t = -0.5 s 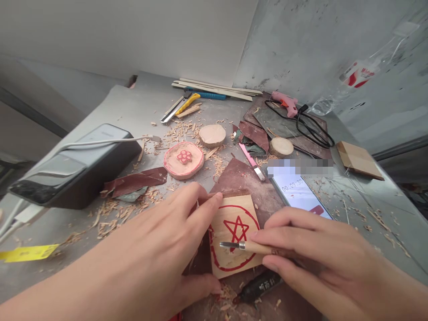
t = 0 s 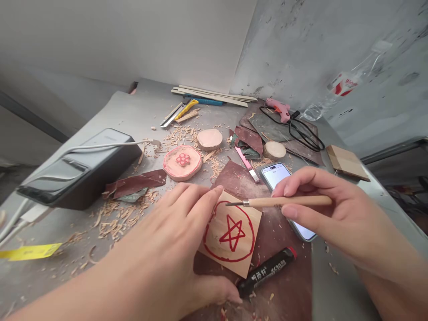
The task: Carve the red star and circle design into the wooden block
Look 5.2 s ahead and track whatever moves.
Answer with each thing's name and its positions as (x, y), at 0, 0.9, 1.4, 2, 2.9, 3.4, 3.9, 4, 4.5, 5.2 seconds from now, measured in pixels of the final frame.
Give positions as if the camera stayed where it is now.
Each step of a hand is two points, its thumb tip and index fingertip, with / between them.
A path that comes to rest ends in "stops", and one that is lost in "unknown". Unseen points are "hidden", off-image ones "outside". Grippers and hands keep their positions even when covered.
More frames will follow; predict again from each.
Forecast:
wooden block with red star: (231, 233) (241, 236) stops
wood-handled carving chisel: (280, 202) (241, 175) (228, 169) (227, 173) (227, 158) (223, 161) (228, 169) (228, 170) (229, 168) (227, 165)
left hand: (227, 282)/(222, 193) (230, 274)/(223, 204) (231, 264)/(218, 216) (217, 247)/(219, 224) (221, 249)/(221, 222) (220, 249)/(222, 218) (226, 249)/(222, 208) (228, 250)/(222, 206) (232, 251)/(223, 207) (228, 254)/(221, 210)
right hand: (271, 206)/(285, 199) (241, 165)/(232, 132) (225, 162)/(217, 127) (222, 164)/(212, 139) (219, 162)/(225, 132) (207, 163)/(213, 132) (209, 167)/(223, 135) (209, 167)/(222, 134) (216, 165)/(223, 139) (214, 162)/(220, 133)

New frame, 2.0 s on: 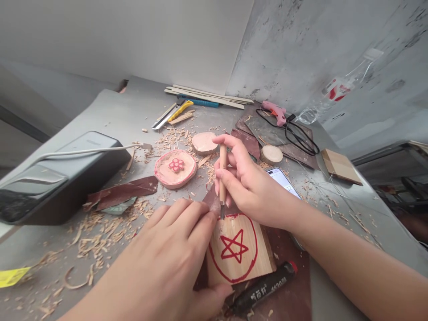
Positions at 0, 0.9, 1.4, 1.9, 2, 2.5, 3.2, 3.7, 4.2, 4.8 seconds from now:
wood-handled carving chisel: (223, 180) (223, 164) (219, 167) (224, 176) (224, 176) (226, 174) (223, 172) (210, 177) (221, 171) (215, 170)
left hand: (213, 260)/(214, 235) (217, 262)/(217, 232) (215, 263)/(218, 227) (222, 263)/(218, 217) (224, 264)/(218, 215) (228, 267)/(219, 216) (224, 268)/(217, 219) (230, 265)/(221, 227) (229, 267)/(219, 222) (212, 265)/(218, 219)
right hand: (217, 171)/(207, 144) (214, 168)/(221, 136) (202, 171)/(208, 136) (203, 174)/(219, 139) (204, 174)/(218, 138) (211, 171)/(219, 143) (209, 169)/(216, 137) (199, 178)/(205, 145) (207, 169)/(212, 136) (203, 175)/(207, 142)

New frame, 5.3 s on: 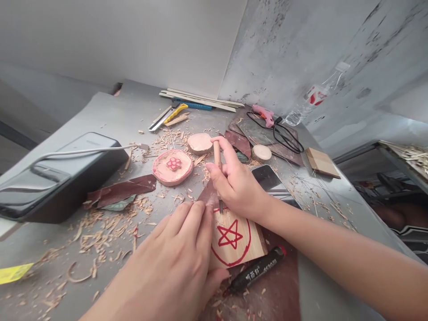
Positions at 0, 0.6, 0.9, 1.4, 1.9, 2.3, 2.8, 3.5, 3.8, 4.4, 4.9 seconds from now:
wood-handled carving chisel: (218, 166) (211, 172) (218, 167) (213, 168) (211, 171) (218, 167) (221, 167) (213, 170) (258, 133) (260, 142) (262, 154)
smartphone: (275, 186) (275, 186) (275, 186) (275, 186) (275, 186) (275, 186) (275, 186) (275, 186) (275, 186) (277, 190) (278, 177)
left hand: (216, 255)/(213, 212) (223, 257)/(214, 211) (223, 258)/(214, 213) (221, 258)/(212, 211) (218, 257)/(213, 210) (222, 261)/(212, 213) (220, 263)/(212, 213) (223, 260)/(212, 213) (218, 259)/(215, 215) (211, 262)/(222, 220) (220, 257)/(214, 223)
right hand: (207, 164)/(208, 139) (199, 176)/(201, 148) (205, 166)/(206, 142) (202, 170)/(204, 142) (201, 174)/(201, 147) (205, 166)/(207, 140) (202, 168)/(209, 135) (200, 169)/(201, 149) (249, 140)/(239, 115) (265, 197)/(266, 156) (243, 124)/(249, 166)

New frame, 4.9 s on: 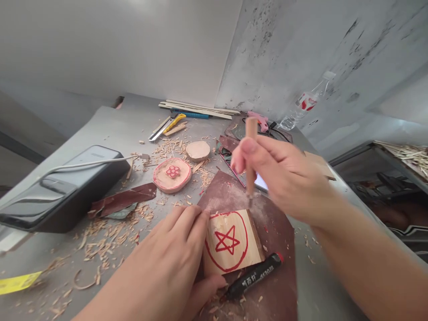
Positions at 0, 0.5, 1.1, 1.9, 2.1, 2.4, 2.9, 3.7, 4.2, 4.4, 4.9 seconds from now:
wood-handled carving chisel: (251, 162) (215, 179) (212, 178) (214, 183) (214, 181) (210, 180) (209, 193) (211, 193) (214, 180) (211, 182) (211, 190)
left hand: (218, 261)/(213, 228) (219, 247)/(219, 206) (218, 260)/(202, 218) (212, 254)/(203, 226) (213, 256)/(203, 227) (213, 255)/(202, 218) (212, 260)/(203, 217) (210, 261)/(206, 221) (205, 259)/(206, 219) (208, 258)/(205, 222) (210, 255)/(208, 223)
right hand: (232, 137)/(241, 173) (202, 161)/(211, 177) (199, 165)/(203, 144) (198, 161)/(201, 158) (200, 163)/(204, 155) (197, 167)/(198, 149) (199, 168)/(198, 161) (199, 170)/(200, 166) (200, 163)/(202, 150) (198, 164)/(200, 155) (195, 166)/(197, 163)

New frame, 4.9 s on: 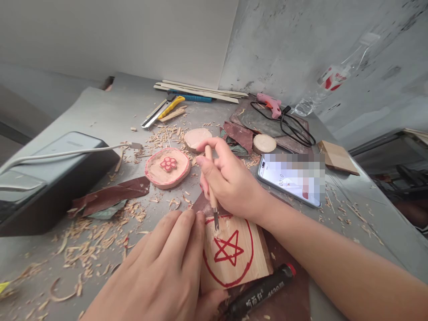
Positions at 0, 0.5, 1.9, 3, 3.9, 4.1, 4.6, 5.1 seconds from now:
wood-handled carving chisel: (212, 187) (212, 177) (210, 181) (214, 181) (207, 204) (216, 187) (206, 204) (221, 181)
left hand: (210, 263)/(208, 225) (207, 267)/(206, 222) (211, 267)/(208, 227) (213, 265)/(205, 224) (216, 272)/(207, 221) (215, 271)/(205, 223) (210, 272)/(204, 224) (209, 272)/(203, 228)
right hand: (193, 158)/(195, 154) (194, 157)/(198, 143) (198, 156)/(200, 146) (199, 155)/(206, 147) (194, 170)/(196, 166) (200, 159)/(206, 154) (194, 173)/(195, 169) (209, 152)/(213, 148)

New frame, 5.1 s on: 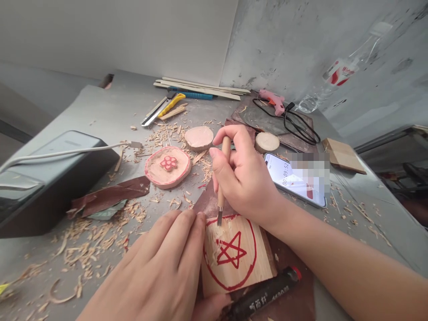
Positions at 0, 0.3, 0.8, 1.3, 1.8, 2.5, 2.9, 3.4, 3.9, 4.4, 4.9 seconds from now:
wooden block with red star: (235, 252) (235, 252) (235, 252) (235, 251) (235, 252) (235, 252) (235, 252) (236, 254) (235, 250) (230, 227) (238, 235)
wood-handled carving chisel: (223, 181) (223, 183) (229, 177) (225, 178) (220, 188) (228, 177) (221, 179) (218, 190) (233, 181) (283, 208) (278, 199)
left hand: (211, 274)/(205, 229) (214, 274)/(205, 227) (217, 272)/(207, 225) (213, 275)/(206, 228) (220, 277)/(206, 229) (209, 278)/(207, 224) (216, 278)/(203, 222) (219, 278)/(205, 229) (222, 277)/(197, 225) (232, 256)/(207, 196) (225, 221)/(202, 199)
right hand: (210, 151)/(215, 146) (211, 156)/(213, 152) (221, 146)/(225, 141) (215, 150)/(218, 145) (209, 159)/(210, 156) (217, 148)/(220, 142) (208, 152)/(209, 147) (204, 161)/(204, 160) (208, 160)/(243, 153) (272, 210)/(300, 207) (283, 190)/(281, 220)

